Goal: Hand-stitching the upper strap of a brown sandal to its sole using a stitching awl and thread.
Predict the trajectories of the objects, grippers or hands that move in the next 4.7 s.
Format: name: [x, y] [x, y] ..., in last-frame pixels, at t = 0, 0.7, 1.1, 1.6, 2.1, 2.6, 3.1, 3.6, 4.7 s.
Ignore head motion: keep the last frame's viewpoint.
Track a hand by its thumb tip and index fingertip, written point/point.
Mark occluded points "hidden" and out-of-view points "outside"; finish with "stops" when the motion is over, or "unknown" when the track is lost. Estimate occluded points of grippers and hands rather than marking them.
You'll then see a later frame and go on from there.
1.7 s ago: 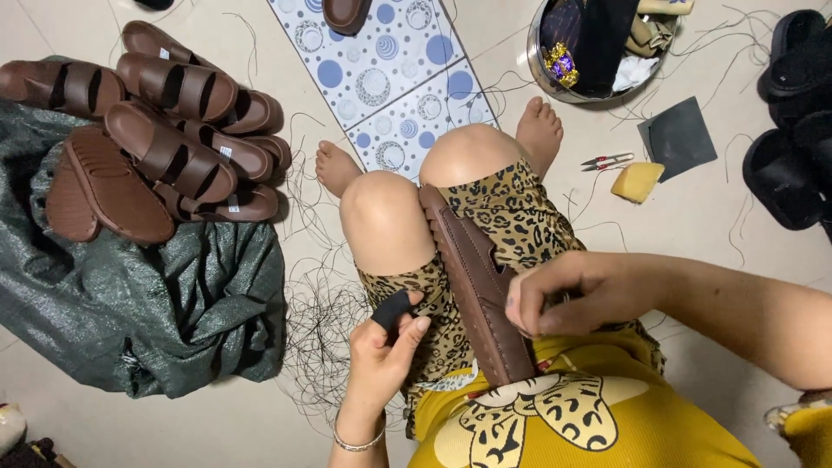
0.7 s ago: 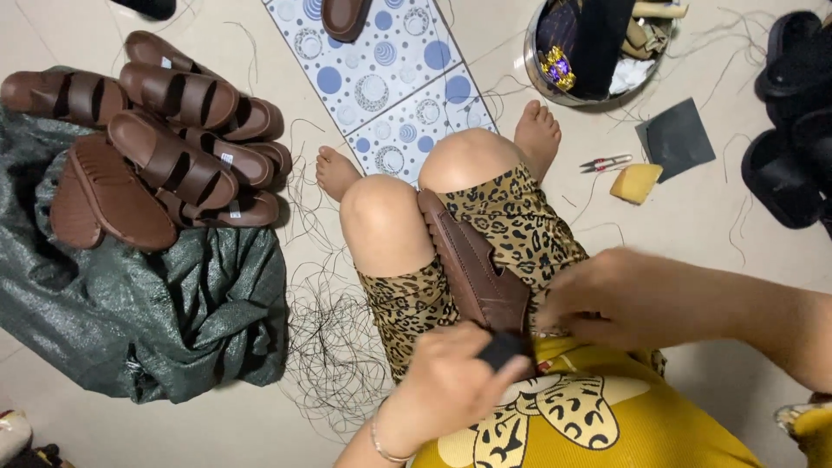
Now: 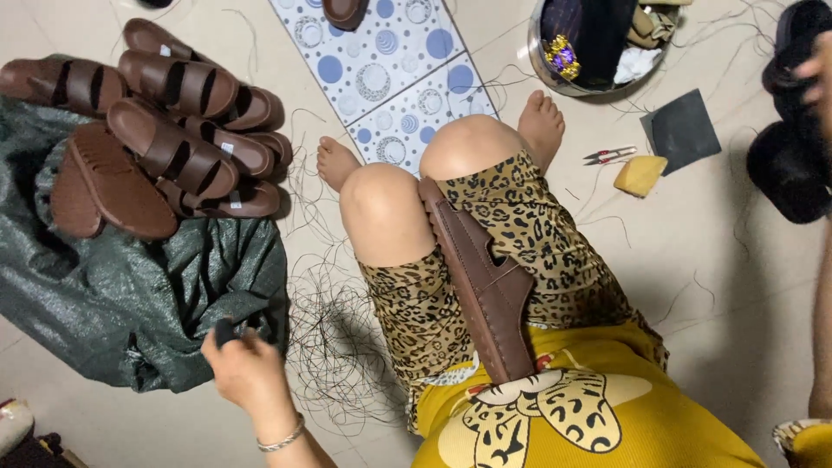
brown two-strap sandal: [481, 281] [481, 281] [481, 281] [482, 296] [464, 294] [469, 301] [469, 278] stops
stitching awl: hidden [531, 284] hidden hidden hidden hidden hidden [490, 271] [470, 268]
left hand: [250, 330]/[238, 323] [461, 319]/[422, 341] [446, 360]/[463, 352] [504, 384]/[454, 296] [474, 367]/[452, 292] [491, 378]/[455, 301] [314, 304]/[309, 295] [456, 310]/[410, 227] [456, 296]/[411, 244]
right hand: [661, 157]/[678, 162] [531, 308]/[503, 301] [556, 195]/[554, 216] [522, 304]/[507, 251] [501, 329]/[468, 279] [508, 337]/[482, 288] [546, 271]/[510, 221] [534, 298]/[475, 271] [466, 277]/[455, 258]

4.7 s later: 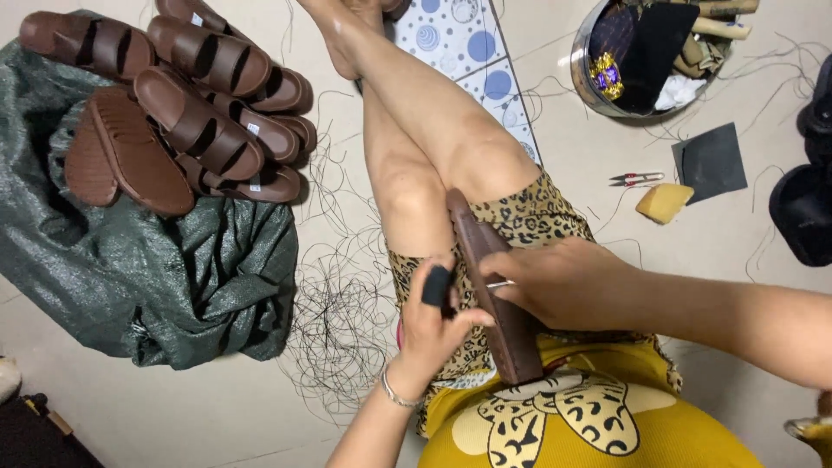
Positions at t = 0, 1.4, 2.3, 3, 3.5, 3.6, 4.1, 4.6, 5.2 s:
brown two-strap sandal: [497, 289] [497, 279] [496, 249] [496, 276] [495, 275] [495, 275] [491, 276] [501, 276] [500, 271]
stitching awl: [507, 283] hidden hidden [536, 269] [534, 265] [534, 264] [519, 271] [505, 277] [552, 246]
black stitching thread: hidden [472, 326] hidden hidden hidden hidden hidden [471, 274] [510, 261]
left hand: [486, 308]/[446, 251] [445, 350]/[457, 353] [357, 156]/[381, 154] [490, 313]/[451, 219] [491, 312]/[449, 215] [492, 312]/[450, 215] [493, 308]/[446, 219] [462, 283]/[465, 291] [519, 283]/[484, 310]
right hand: [503, 291]/[492, 271] [499, 305]/[500, 315] [535, 280]/[533, 307] [571, 287]/[507, 270] [553, 283]/[500, 274] [558, 285]/[497, 274] [522, 292]/[501, 281] [519, 288]/[500, 264] [521, 268]/[522, 273]

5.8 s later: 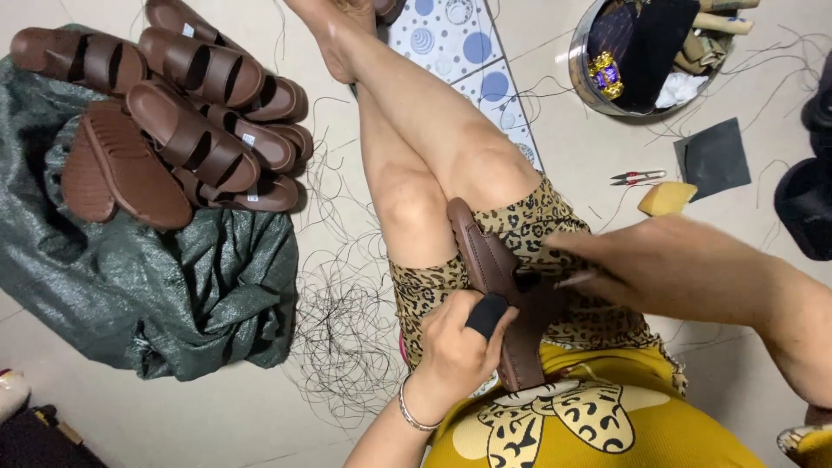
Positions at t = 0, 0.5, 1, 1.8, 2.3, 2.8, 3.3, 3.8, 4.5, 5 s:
brown two-strap sandal: [504, 291] [502, 291] [502, 291] [510, 297] stops
stitching awl: [572, 279] [571, 275] [570, 271] [567, 254] [564, 243] [561, 256] [559, 264] [576, 272] [545, 272] [535, 264]
black stitching thread: [530, 294] [467, 288] [485, 291] [518, 295] [514, 290] [504, 292] [498, 294] [522, 294] [510, 274] [512, 262]
left hand: [514, 308]/[495, 309] [458, 304]/[445, 319] [428, 298]/[414, 273] [496, 293]/[490, 301] [499, 314]/[489, 300] [491, 325]/[479, 333] [433, 289]/[427, 286] [519, 312]/[495, 318] [510, 309]/[491, 315] [519, 300]/[495, 308]
right hand: [572, 294]/[541, 255] [549, 318]/[585, 316] [542, 284]/[569, 287] [581, 326]/[604, 321] [523, 276]/[516, 271] [531, 281]/[524, 263] [530, 295]/[522, 271] [536, 292]/[531, 291] [511, 290]/[518, 310] [498, 279]/[508, 298]

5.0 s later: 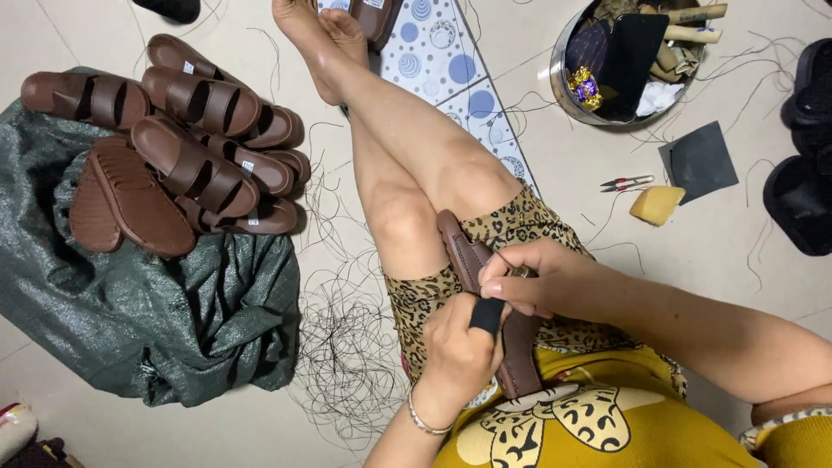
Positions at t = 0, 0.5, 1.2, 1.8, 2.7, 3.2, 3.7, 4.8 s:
stitching awl: [520, 272] [515, 261] [507, 298] [546, 254] [600, 194] [576, 226] [593, 222] [512, 278]
black stitching thread: [498, 270] [495, 300] [469, 330] hidden hidden hidden hidden hidden
left hand: [507, 307]/[484, 316] [522, 344]/[495, 352] [451, 434]/[458, 417] [447, 355]/[467, 358] [298, 235]/[313, 240] unknown
right hand: [486, 287]/[496, 306] [486, 278]/[496, 291] [478, 324]/[484, 336] [624, 163]/[616, 140] [554, 196]/[545, 198] [546, 227]/[528, 218] [556, 226]/[545, 203] [542, 302]/[490, 281]

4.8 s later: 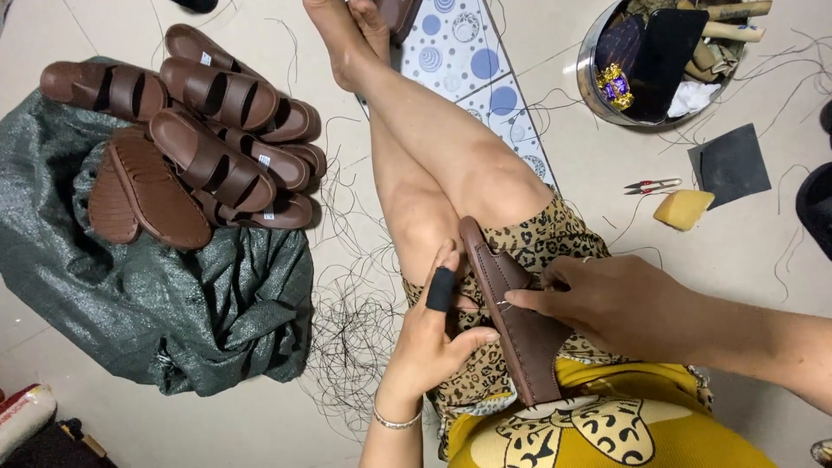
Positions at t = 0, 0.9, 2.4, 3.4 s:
stitching awl: [536, 291] hidden [569, 303] hidden
black stitching thread: hidden hidden [523, 310] [498, 344]
left hand: [499, 335]/[458, 250] [506, 318]/[464, 241] [501, 348]/[506, 360] [482, 373]/[481, 364]
right hand: [566, 316]/[514, 295] [552, 319]/[524, 305] [532, 318]/[536, 319] [524, 339]/[519, 310]

